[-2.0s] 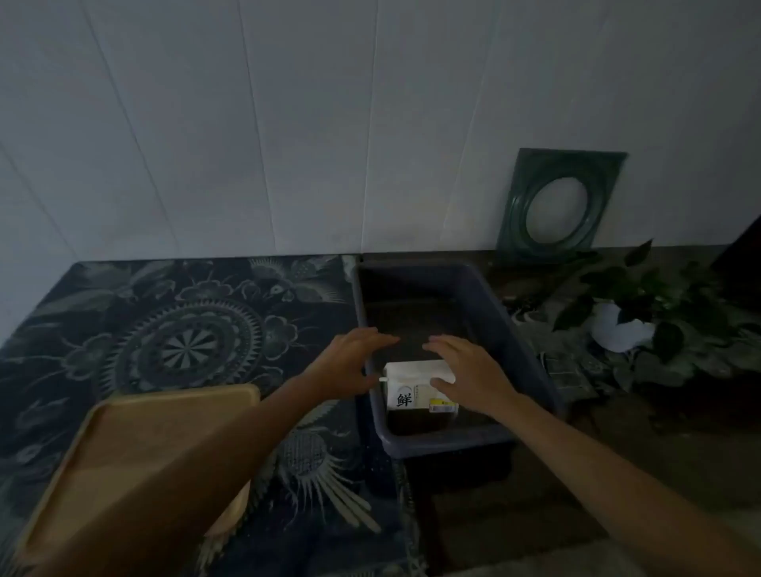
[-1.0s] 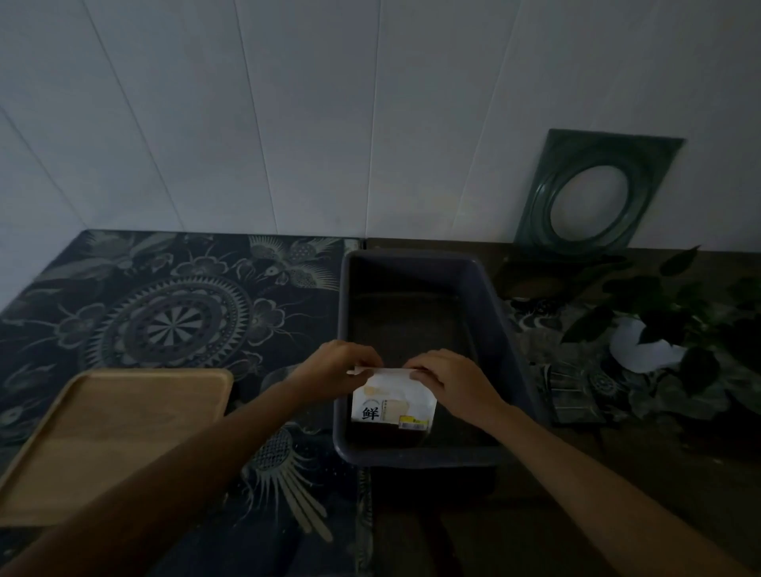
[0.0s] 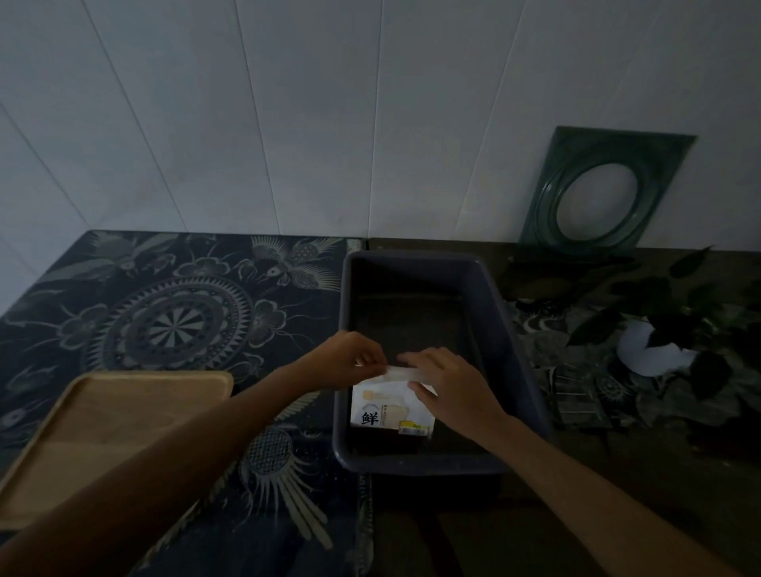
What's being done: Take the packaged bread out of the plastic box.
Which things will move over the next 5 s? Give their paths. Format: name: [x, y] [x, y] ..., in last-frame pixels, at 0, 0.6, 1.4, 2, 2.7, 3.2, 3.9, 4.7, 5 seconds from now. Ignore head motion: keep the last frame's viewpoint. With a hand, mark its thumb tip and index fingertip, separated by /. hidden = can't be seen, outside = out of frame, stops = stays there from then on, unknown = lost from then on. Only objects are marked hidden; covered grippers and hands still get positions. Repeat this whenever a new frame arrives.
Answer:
bread slice: hidden hidden [400, 403] hidden hidden hidden [379, 393] [412, 332] [362, 325]
left hand: [382, 366]/[385, 369] [385, 342]/[390, 342] [377, 339]/[389, 336] [371, 369]/[392, 339] [367, 357]/[380, 325] [384, 370]/[378, 356] [368, 347]/[368, 341] [388, 381]/[378, 304] [326, 356]/[316, 302]
right hand: [413, 387]/[402, 358] [405, 387]/[405, 383] [415, 445]/[410, 443] [378, 399]/[377, 389] [379, 410]/[375, 377] [373, 404]/[373, 381] [399, 390]/[381, 357] [429, 335]/[416, 277] [375, 318]/[370, 269]

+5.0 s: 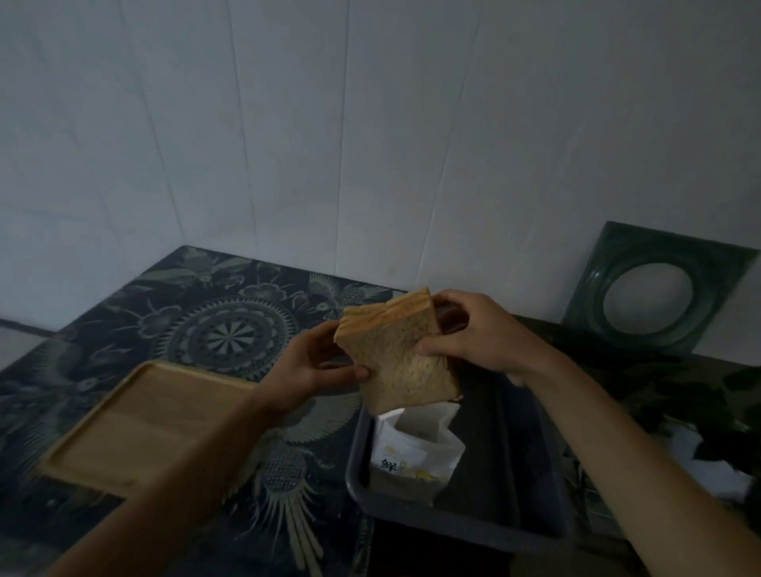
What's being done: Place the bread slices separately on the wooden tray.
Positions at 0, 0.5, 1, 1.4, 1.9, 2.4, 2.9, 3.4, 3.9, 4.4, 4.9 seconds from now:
bread slice: [400, 353] [246, 361] [188, 427] [196, 450] [190, 457] [178, 458] stops
bread slice: hidden hidden hidden hidden [191, 448] [184, 446] [126, 418] [100, 439] [96, 442] [99, 436] [99, 436]
left hand: [364, 374]/[365, 328] [212, 364]/[226, 342] [159, 415]/[174, 411] [169, 436]/[171, 427] [163, 442]/[170, 448] [164, 442]/[163, 437] [104, 415]/[114, 413] [78, 423]/[86, 424] [75, 425]/[83, 428] [139, 418]/[141, 424] [163, 447]/[167, 438]
right hand: [412, 348]/[414, 310] [250, 360]/[278, 341] [201, 427]/[218, 427] [204, 453]/[217, 450] [206, 445]/[220, 442] [207, 441]/[221, 438] [147, 409]/[172, 407] [135, 430]/[159, 426] [129, 424]/[150, 424] [204, 407]/[205, 408] [203, 443]/[204, 444]

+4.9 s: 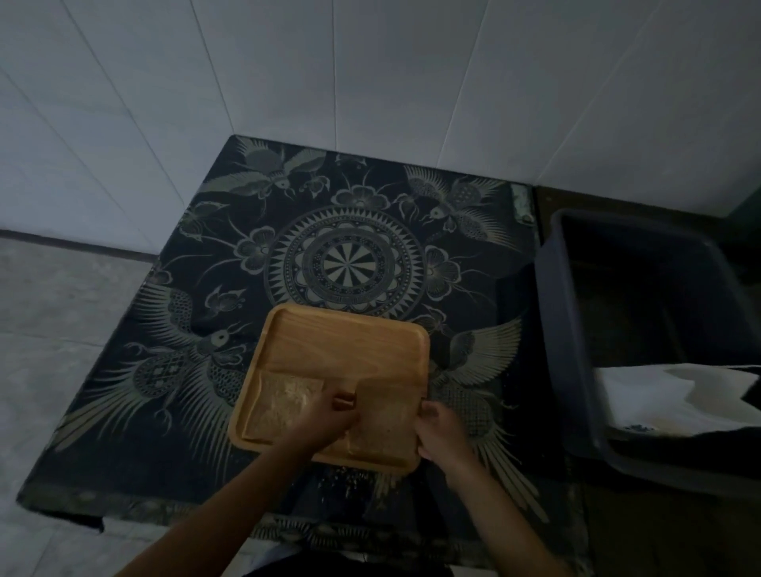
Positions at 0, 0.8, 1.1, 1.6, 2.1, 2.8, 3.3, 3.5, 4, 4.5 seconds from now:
bread slice: [385, 416] [339, 356] [312, 339] [302, 342] stops
bread slice: hidden hidden hidden hidden hidden [385, 415] [384, 404] [384, 379] [390, 351] [392, 353]
left hand: [359, 416]/[356, 404] [310, 356]/[317, 348] [286, 338]/[285, 330] [270, 343]/[274, 335] [296, 335]/[291, 327] [362, 422]/[354, 413] [360, 402]/[356, 394] [359, 377]/[356, 371] [366, 348]/[365, 344] [359, 367]/[356, 362]
right hand: [404, 410]/[405, 410] [357, 347]/[369, 339] [330, 331]/[343, 324] [320, 339]/[332, 332] [364, 328]/[363, 327] [402, 406]/[414, 404] [397, 400]/[412, 389] [396, 378]/[408, 369] [406, 349]/[417, 343] [425, 380]/[428, 373]

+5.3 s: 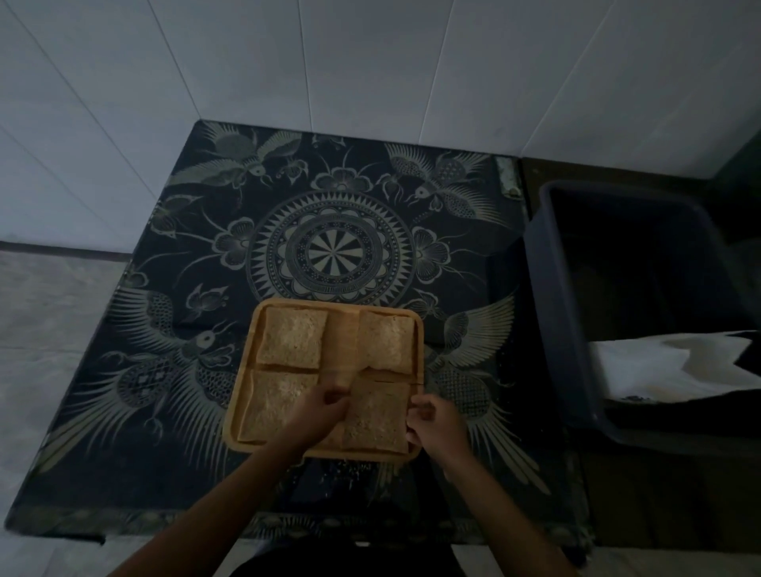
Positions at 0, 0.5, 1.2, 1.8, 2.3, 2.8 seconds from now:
left hand: [350, 400]/[353, 396] [353, 356]/[351, 345] [349, 369]/[361, 363] [335, 369]/[339, 348] [258, 362]/[260, 344] [252, 366]/[263, 351]
right hand: [413, 418]/[412, 404] [407, 360]/[414, 347] [407, 380]/[413, 361] [405, 378]/[409, 356] [336, 373]/[338, 350] [323, 377]/[323, 357]

